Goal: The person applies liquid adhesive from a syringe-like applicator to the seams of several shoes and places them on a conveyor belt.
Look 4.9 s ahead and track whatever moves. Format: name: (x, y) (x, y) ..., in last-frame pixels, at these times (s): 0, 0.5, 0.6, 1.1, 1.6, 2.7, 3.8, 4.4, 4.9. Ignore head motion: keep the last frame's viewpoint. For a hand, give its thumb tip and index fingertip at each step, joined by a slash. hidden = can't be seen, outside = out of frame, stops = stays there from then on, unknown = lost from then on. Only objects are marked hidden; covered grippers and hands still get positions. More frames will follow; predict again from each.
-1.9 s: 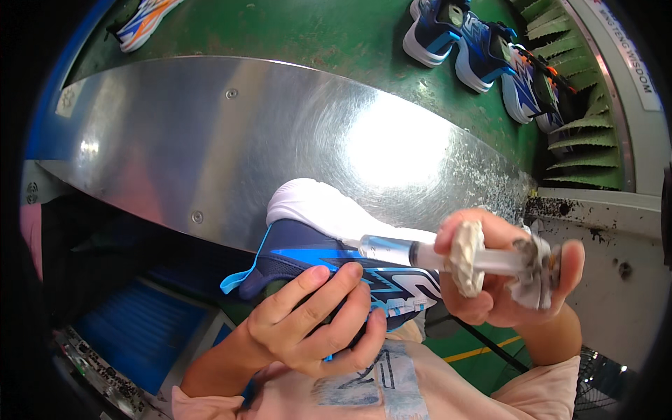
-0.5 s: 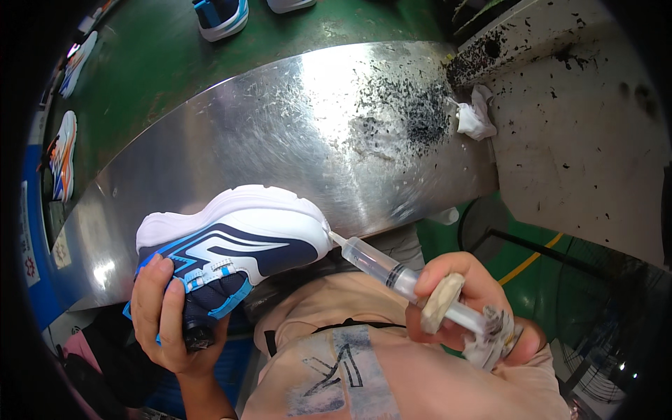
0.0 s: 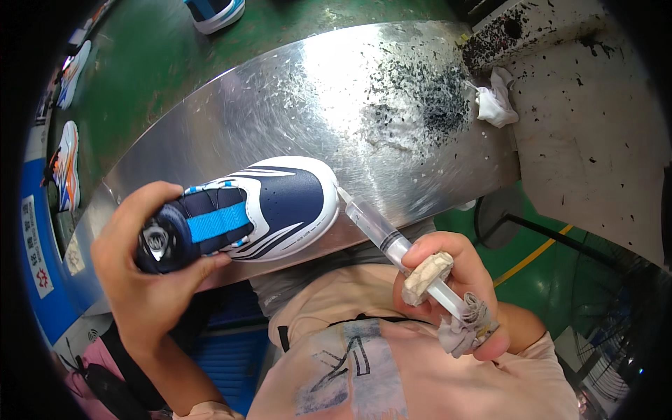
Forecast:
navy and blue sneaker: (244, 213) (228, 198) (211, 189) (191, 178) (196, 182) (209, 181) (201, 191) (198, 197) (112, 101)
glue syringe with taped grip: (412, 265) (401, 280) (472, 273) (305, 148) (274, 142) (432, 175) (365, 251) (491, 165) (427, 150)
left hand: (211, 259)/(172, 189) (193, 226)/(169, 155) (171, 202)/(149, 148) (144, 186)/(130, 175) (142, 181)/(127, 167) (144, 188)/(137, 157) (145, 200)/(138, 174) (154, 209)/(115, 194) (97, 112)/(72, 115)
right hand: (501, 392)/(401, 246) (457, 405)/(392, 265) (538, 374)/(458, 199) (272, 214)/(299, 102) (254, 203)/(262, 102) (394, 261)/(422, 149) (539, 309)/(332, 218) (599, 291)/(467, 117) (387, 210)/(420, 126)

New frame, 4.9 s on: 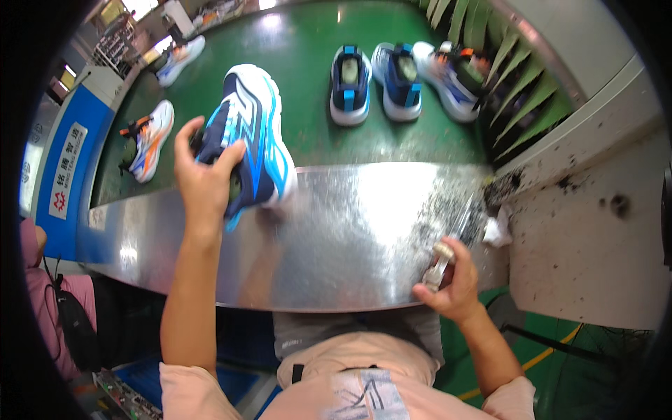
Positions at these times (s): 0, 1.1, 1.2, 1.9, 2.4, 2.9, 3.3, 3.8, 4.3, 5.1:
navy and blue sneaker: (247, 139) (300, 81) stops
glue syringe with taped grip: (445, 255) (445, 248) (445, 249) (448, 250) (447, 254) (449, 280) (499, 242) (473, 261) (281, 239) (195, 249)
white and orange sneaker: (149, 141) (159, 128) (171, 128) (170, 125) (190, 141) (257, 245) (283, 251) (290, 287) (290, 290) (289, 284)
left hand: (236, 140)/(204, 120) (165, 141)/(153, 143) (177, 139)/(167, 143) (183, 121)/(171, 127) (190, 161)/(178, 153) (268, 334)/(242, 285) (256, 275)/(272, 226) (302, 339)/(304, 328) (309, 349)/(318, 339) (314, 358)/(313, 336)
right hand: (412, 289)/(444, 239) (406, 285)/(439, 240) (409, 282)/(442, 240) (410, 289)/(441, 245) (411, 287)/(443, 242) (432, 317)/(445, 260) (542, 242)/(501, 234) (468, 287)/(473, 251) (348, 159)/(264, 208) (155, 172)/(190, 240)

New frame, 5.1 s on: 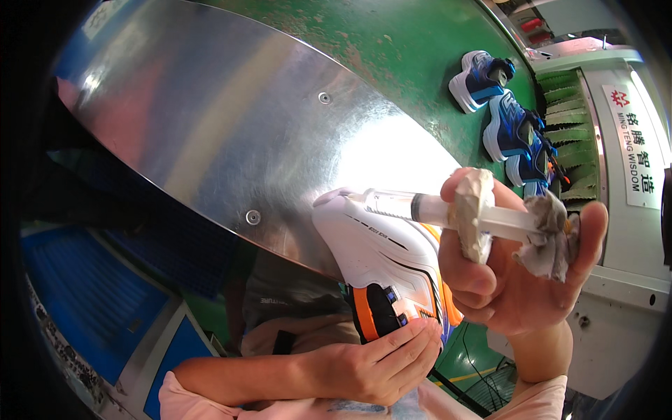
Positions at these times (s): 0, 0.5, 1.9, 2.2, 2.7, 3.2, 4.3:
glue syringe with taped grip: (460, 215) (504, 284) (482, 334) (487, 333) (489, 326) (497, 333) (484, 272)
white and orange sneaker: (388, 265) (384, 267) (403, 284) (410, 283) (434, 265) (438, 290) (400, 292)
left hand: (414, 360)/(426, 338) (408, 355)/(422, 344) (419, 341)/(435, 313) (430, 334)/(449, 300) (453, 292)/(488, 246) (491, 276)/(485, 256) (407, 326)/(429, 329)
right hand: (614, 190)/(447, 188) (607, 304)/(491, 262) (531, 347)/(476, 328) (528, 347)/(466, 324) (512, 346)/(467, 311) (519, 361)/(476, 312) (537, 249)/(481, 257)

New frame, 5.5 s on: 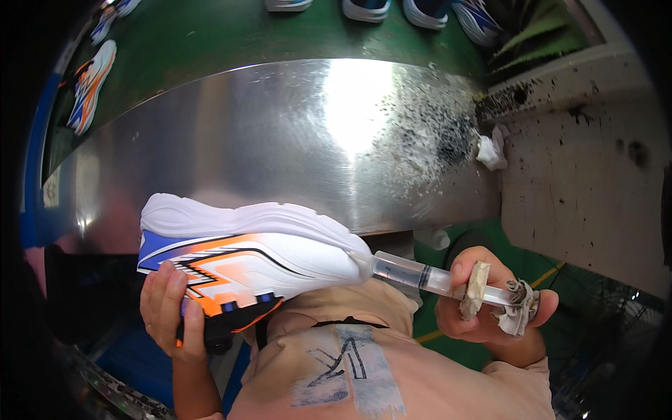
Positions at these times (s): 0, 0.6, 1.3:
glue syringe with taped grip: (452, 285) (450, 289) (410, 281)
white and orange sneaker: (250, 262) (271, 230) (262, 170)
left hand: (203, 298)/(189, 303) (229, 267)/(186, 226) (224, 187)/(220, 100)
right hand: (578, 288)/(437, 274) (548, 356)/(446, 278) (440, 384)/(402, 273)

